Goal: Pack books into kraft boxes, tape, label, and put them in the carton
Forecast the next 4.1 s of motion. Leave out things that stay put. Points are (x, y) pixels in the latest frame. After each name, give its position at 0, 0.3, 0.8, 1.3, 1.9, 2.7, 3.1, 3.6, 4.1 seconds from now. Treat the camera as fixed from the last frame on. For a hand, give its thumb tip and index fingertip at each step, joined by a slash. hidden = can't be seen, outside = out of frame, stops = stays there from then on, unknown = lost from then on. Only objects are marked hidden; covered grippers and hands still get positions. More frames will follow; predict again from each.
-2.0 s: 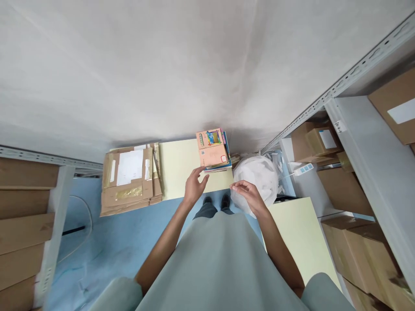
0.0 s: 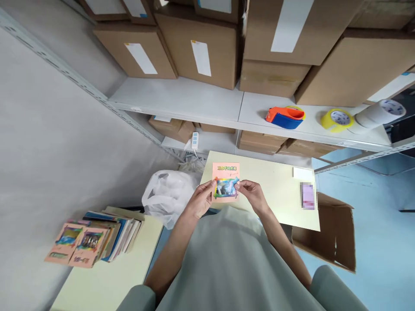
small pink book with waterfall cover: (226, 182) (233, 175) (243, 168) (242, 176) (239, 170) (239, 185) (237, 191) (237, 188) (234, 195)
left hand: (217, 181)/(225, 181) (227, 174)/(230, 175) (246, 187)/(242, 172) (232, 177)/(229, 177) (238, 185)/(236, 178) (227, 189)/(225, 184) (221, 188)/(222, 192) (224, 192)/(219, 188) (219, 197)/(219, 190)
right hand: (235, 185)/(235, 188) (247, 176)/(246, 175) (241, 177)/(236, 177) (247, 177)/(241, 177) (237, 185)/(232, 177) (250, 183)/(248, 181) (251, 187)/(248, 190) (249, 187)/(247, 176) (248, 191)/(241, 188)

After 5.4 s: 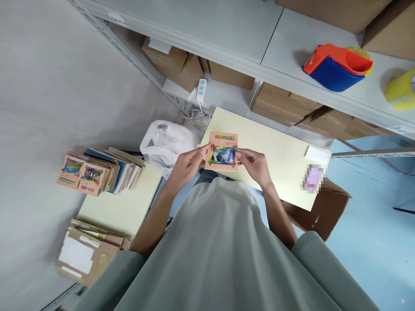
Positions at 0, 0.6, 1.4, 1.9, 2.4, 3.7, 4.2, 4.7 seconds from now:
small pink book with waterfall cover: (222, 151) (224, 135) (224, 126) stops
white foam wrapping sheet: hidden hidden hidden (135, 135) (157, 132) (264, 170) (253, 146) (256, 151)
left hand: (207, 150)/(211, 146) (208, 142)/(212, 131) (144, 146)/(151, 146) (121, 132)/(133, 130) (141, 134)/(151, 135) (261, 164)/(259, 161) (246, 134)/(240, 133) (263, 132)/(265, 134)
right hand: (237, 153)/(233, 152) (229, 142)/(227, 136) (190, 146)/(190, 145) (125, 140)/(144, 129) (148, 140)/(167, 144) (265, 164)/(260, 159) (271, 157)/(269, 161) (267, 167)/(266, 171)

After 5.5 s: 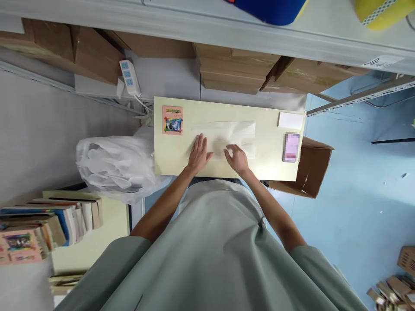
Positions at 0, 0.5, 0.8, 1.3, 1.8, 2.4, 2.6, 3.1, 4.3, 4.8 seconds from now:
small pink book with waterfall cover: (172, 120) (172, 120) (172, 120) (172, 120) (173, 122) (196, 125) (225, 139) (237, 144) stops
white foam wrapping sheet: (223, 140) (220, 143) (220, 143) (220, 143) (220, 143) (220, 143) (220, 143) (220, 143) (217, 142) (234, 137)
left hand: (213, 152)/(208, 139) (213, 150)/(210, 133) (214, 147)/(210, 132) (212, 147)/(209, 131) (172, 127)/(164, 131) (191, 132)/(184, 133) (218, 145)/(211, 146) (229, 149)/(228, 150) (197, 143)/(192, 142) (237, 148)/(235, 145)
right hand: (223, 149)/(223, 146) (211, 146)/(217, 131) (213, 145)/(219, 132) (214, 146)/(220, 133) (208, 148)/(214, 136) (217, 145)/(217, 141) (230, 143)/(227, 144) (241, 147)/(243, 150) stops

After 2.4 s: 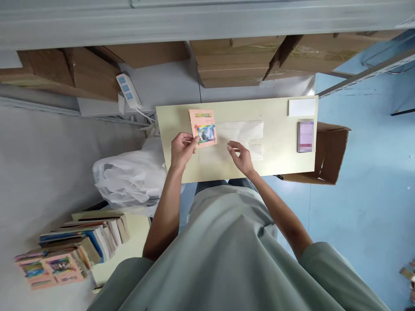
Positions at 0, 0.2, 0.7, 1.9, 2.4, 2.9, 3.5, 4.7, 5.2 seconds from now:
small pink book with waterfall cover: (204, 128) (236, 138) (248, 140) (245, 141) (248, 141) (245, 141) (229, 139) (222, 142) (221, 139)
white foam wrapping sheet: (231, 143) (231, 143) (231, 143) (226, 142) (245, 135) (230, 141) (231, 142) (236, 138) (237, 140)
left hand: (200, 137)/(193, 138) (230, 146)/(222, 147) (240, 147)/(239, 148) (206, 146)/(201, 145) (249, 146)/(246, 143) (215, 146)/(212, 143) (201, 149)/(200, 149) (216, 147)/(213, 142) (216, 148)/(212, 147)
right hand: (229, 146)/(227, 141) (242, 141)/(238, 143) (252, 143)/(254, 145) (250, 144)/(254, 144) (250, 144)/(254, 144) (250, 144)/(254, 145) (234, 140)/(238, 143) (228, 145)/(230, 145) (221, 144)/(212, 137)

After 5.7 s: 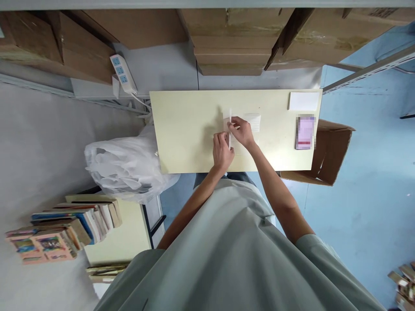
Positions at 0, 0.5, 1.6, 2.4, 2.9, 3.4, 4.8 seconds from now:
small pink book with waterfall cover: (229, 130) (234, 133) (214, 133) (228, 133) (204, 124) (164, 119) (169, 122)
white foam wrapping sheet: (237, 129) (237, 131) (216, 132) (227, 132) (203, 123) (163, 118) (169, 122)
left hand: (229, 146)/(229, 135) (236, 153)/(244, 144) (214, 141)/(212, 135) (220, 141)/(215, 135) (197, 140)/(197, 130) (165, 136)/(162, 127) (132, 270)/(130, 264)
right hand: (228, 121)/(226, 121) (246, 129)/(245, 121) (223, 143)/(219, 139) (239, 144)/(238, 136) (218, 139)/(212, 129) (178, 136)/(174, 122) (155, 245)/(159, 239)

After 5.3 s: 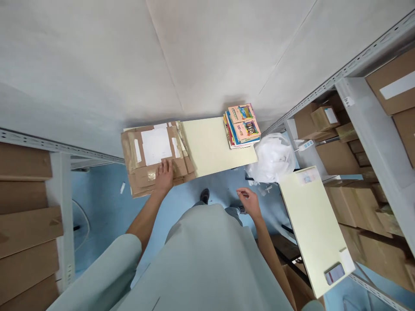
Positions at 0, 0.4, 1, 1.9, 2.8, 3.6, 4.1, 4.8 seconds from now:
kraft box with white labels: (156, 154) (156, 152) (186, 147) (288, 215) (342, 227) (341, 224) (339, 227) (339, 227)
left hand: (175, 178)/(171, 161) (169, 176)/(173, 162) (146, 142)/(147, 141) (288, 203)/(279, 188) (338, 216)/(336, 211) (342, 213)/(327, 205) (339, 216)/(325, 206) (337, 214)/(329, 199)
right hand: (239, 192)/(236, 192) (231, 194)/(228, 194) (242, 184)/(242, 176) (316, 253)/(311, 248) (347, 250)/(347, 243) (361, 247)/(346, 236) (352, 243)/(340, 235) (361, 250)/(353, 242)

